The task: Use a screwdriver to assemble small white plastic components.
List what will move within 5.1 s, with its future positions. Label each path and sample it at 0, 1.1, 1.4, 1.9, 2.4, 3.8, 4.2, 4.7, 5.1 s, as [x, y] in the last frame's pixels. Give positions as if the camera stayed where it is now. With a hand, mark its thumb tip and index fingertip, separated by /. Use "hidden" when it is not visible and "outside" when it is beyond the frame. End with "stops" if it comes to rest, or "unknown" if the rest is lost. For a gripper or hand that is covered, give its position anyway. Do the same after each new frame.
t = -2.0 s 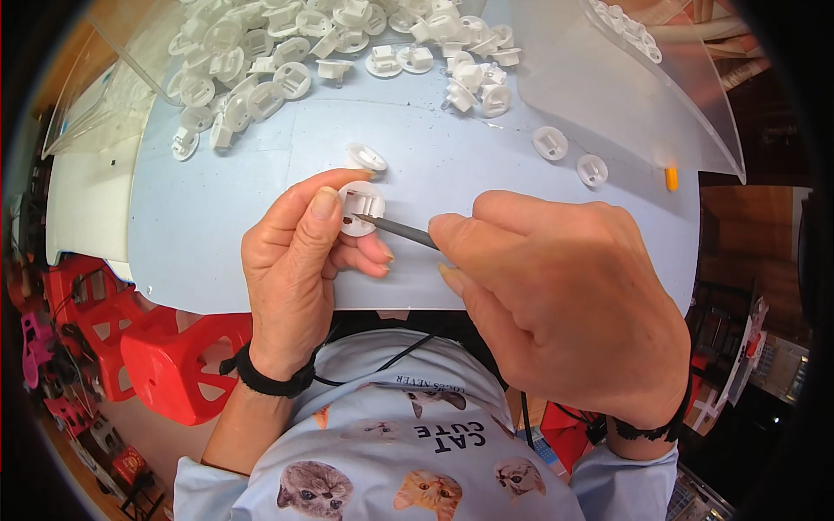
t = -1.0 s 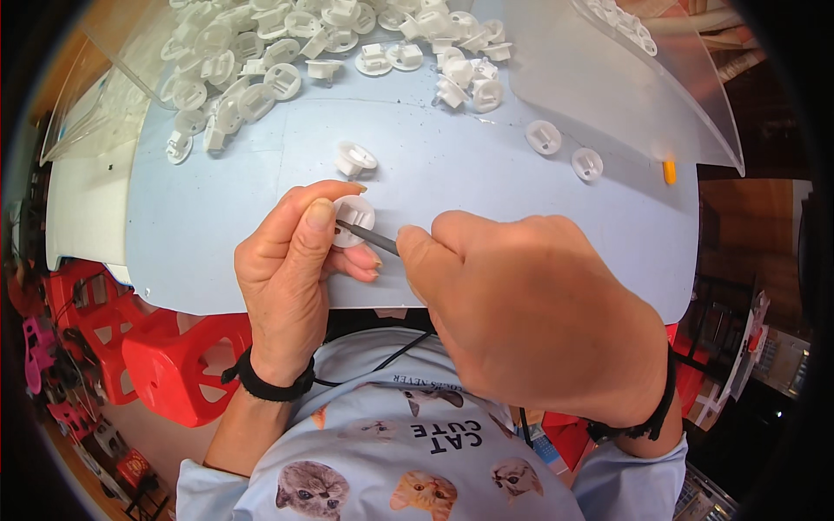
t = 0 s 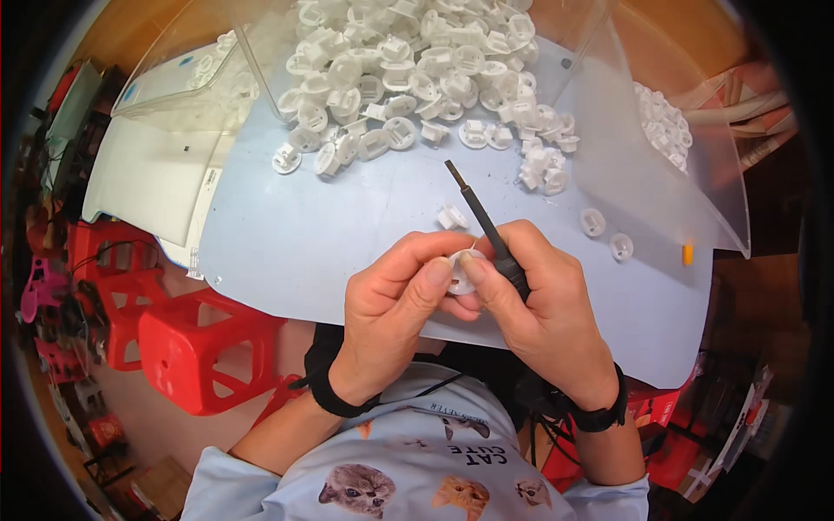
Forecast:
black screwdriver: [493, 234] [487, 255] [750, 142] [513, 154] [429, 324] [504, 246] [487, 252] [489, 248] [486, 241]
round white plastic component: [530, 177] [530, 177] [530, 177] [490, 219] [437, 272] [433, 257] [428, 257] [434, 262] [442, 260]
left hand: [435, 260]/[459, 237] [426, 272]/[459, 249] [422, 273]/[452, 255] [411, 269]/[439, 256] [410, 249]/[452, 248] [411, 257]/[436, 225] [417, 277]/[422, 218] [412, 270]/[429, 231] [422, 266]/[437, 234]
right hand: [472, 266]/[485, 259] [497, 282]/[515, 268] [713, 136]/[706, 150] [533, 176]/[543, 176] [451, 319]/[458, 296] [475, 273]/[477, 280] [442, 282]/[433, 293] [454, 280]/[454, 288] [454, 278]/[460, 285]

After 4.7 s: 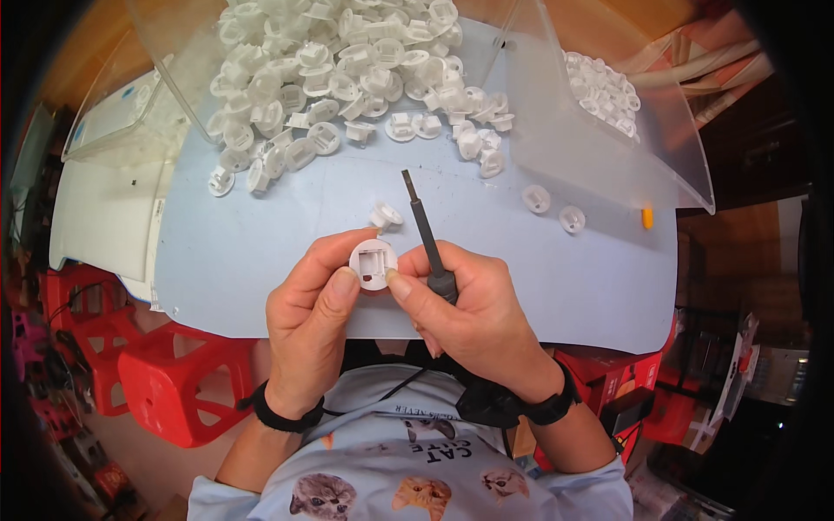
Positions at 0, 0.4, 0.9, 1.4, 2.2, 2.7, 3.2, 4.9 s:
black screwdriver: [429, 241] [427, 234] [424, 237] [413, 254] [429, 280] [428, 292] [401, 327] [437, 249]
round white plastic component: [373, 263] [382, 260] [386, 260] [385, 267] [397, 282] [401, 288] [389, 298] [406, 272]
left hand: [350, 274]/[366, 233] [361, 269]/[376, 234] [369, 268]/[382, 236] [385, 285]/[392, 239] [387, 288]/[392, 249] [384, 294]/[394, 256] [367, 300]/[398, 272] [396, 284]/[404, 248]
right hand: [396, 279]/[399, 287] [397, 276]/[406, 282] [403, 273]/[414, 282] [409, 287]/[419, 276] [417, 306]/[428, 297] [420, 311]/[428, 302] [406, 332]/[416, 322] [420, 286]/[424, 284]

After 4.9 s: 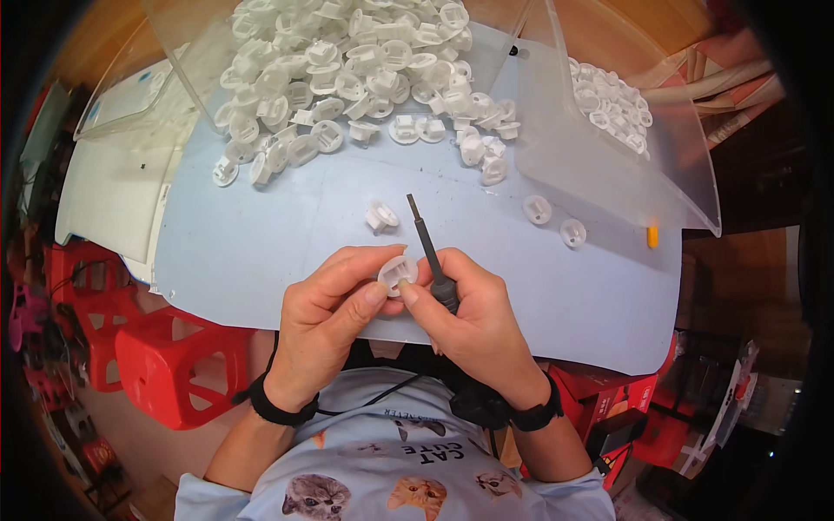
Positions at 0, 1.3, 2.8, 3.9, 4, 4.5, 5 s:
black screwdriver: [430, 254] [429, 299] [423, 289] [406, 282] [404, 279] [398, 271] [420, 272]
round white plastic component: [397, 275] [382, 256] [377, 248] [368, 245] [369, 244] [365, 245] [361, 246]
left hand: [385, 286]/[396, 250] [365, 261]/[382, 231] [358, 251]/[373, 224] [353, 248]/[369, 217] [354, 249]/[370, 219] [351, 252]/[366, 219] [340, 247]/[356, 215]
right hand: [410, 289]/[415, 288] [443, 331]/[444, 303] [444, 321]/[444, 302] [431, 324]/[427, 295] [433, 330]/[426, 296] [438, 325]/[426, 285] [442, 307]/[439, 288]

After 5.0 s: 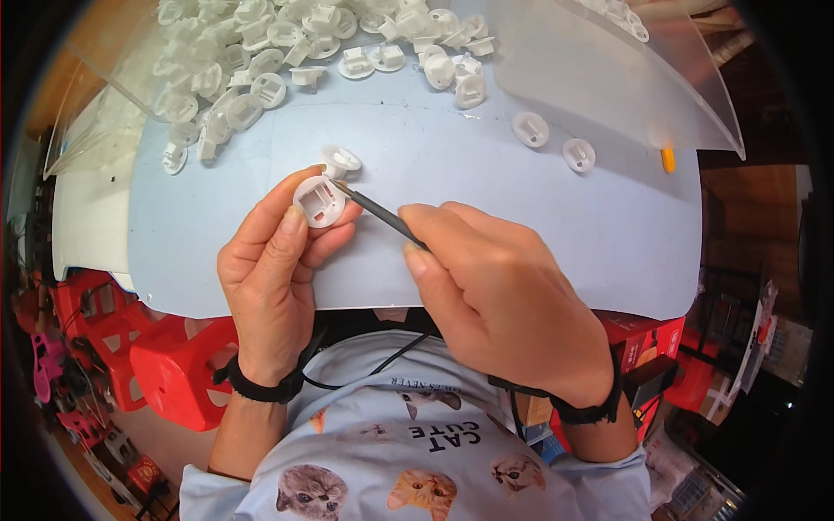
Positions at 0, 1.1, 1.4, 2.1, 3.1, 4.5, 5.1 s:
black screwdriver: [391, 220] [374, 237] [366, 234] [347, 234] [378, 251] [404, 216] [385, 231]
right hand: [425, 261]/[419, 237] [426, 288]/[415, 259] [415, 287]/[412, 268] [401, 316]/[390, 274] [415, 294]/[413, 276] [428, 255]/[433, 233] [425, 267]/[429, 249]

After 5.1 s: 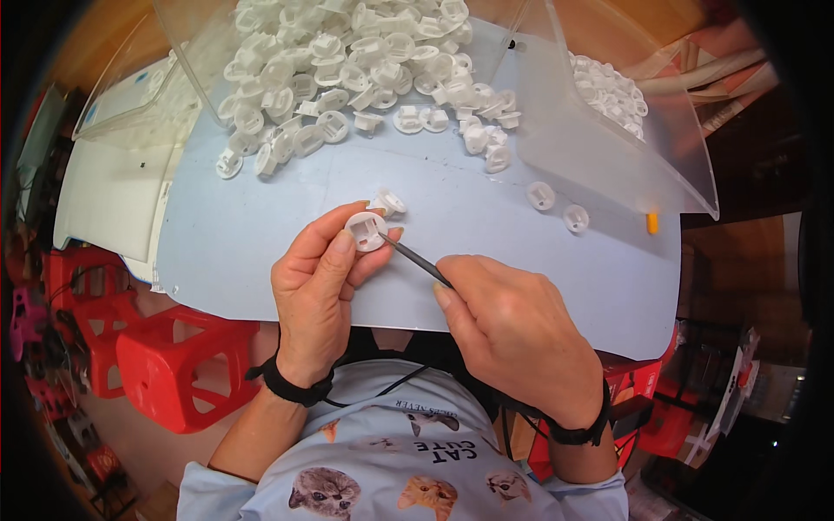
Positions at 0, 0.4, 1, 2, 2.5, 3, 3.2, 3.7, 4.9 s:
black screwdriver: [425, 264] [425, 215] [421, 199] [682, 105] [435, 91] [449, 112] [431, 160] [431, 196] [448, 184]
round white plastic component: [366, 231] [372, 235] [378, 235] [611, 66] hidden hidden hidden hidden hidden
round white plastic component: [409, 120] [409, 120] [409, 120] [409, 120] [409, 120] [412, 152] [383, 228] stops
left hand: [345, 231]/[362, 202] [347, 232]/[368, 207] [352, 229]/[375, 211] [357, 251]/[382, 225] [337, 389]/[383, 342] [334, 288]/[359, 228] [361, 267]/[368, 196] [371, 235]/[388, 202] [361, 245]/[378, 224]
right hand: [454, 296]/[457, 283] [416, 250]/[429, 251] [405, 234]/[413, 251] [636, 94]/[627, 110] [441, 121]/[453, 123] [437, 148]/[443, 162] [412, 206]/[424, 225] [404, 247]/[416, 255] [416, 231]/[417, 238]

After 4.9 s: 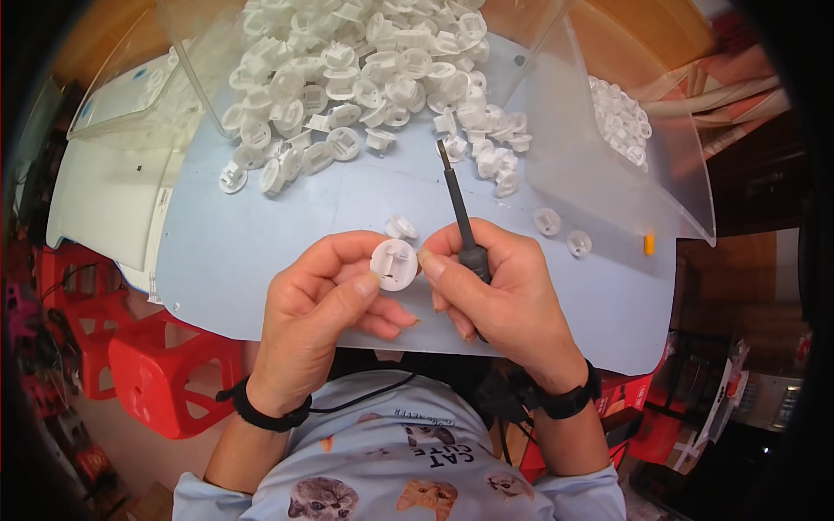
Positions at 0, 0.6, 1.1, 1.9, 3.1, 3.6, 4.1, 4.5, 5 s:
black screwdriver: [461, 215] [447, 227] [448, 234] [429, 236] [410, 241] [407, 250] [407, 269] [405, 284] [379, 306]
round white plastic component: [394, 264] [395, 286] [383, 260] [370, 270] [376, 274] [385, 280] [388, 285] [385, 295] [376, 296]
left hand: [374, 275]/[388, 251] [351, 281]/[362, 252] [362, 286]/[363, 234] [340, 268]/[364, 240] [346, 275]/[362, 243] [386, 296]/[384, 253] [382, 288]/[386, 250] [380, 284]/[392, 259] [372, 299]/[385, 283]
right hand: [429, 262]/[428, 267] [425, 278]/[432, 285] [410, 285]/[409, 290] [399, 283]/[406, 294] [390, 282]/[409, 288] [401, 289]/[412, 286] [400, 301]/[416, 296] [395, 317]/[424, 309] [389, 326]/[403, 319]

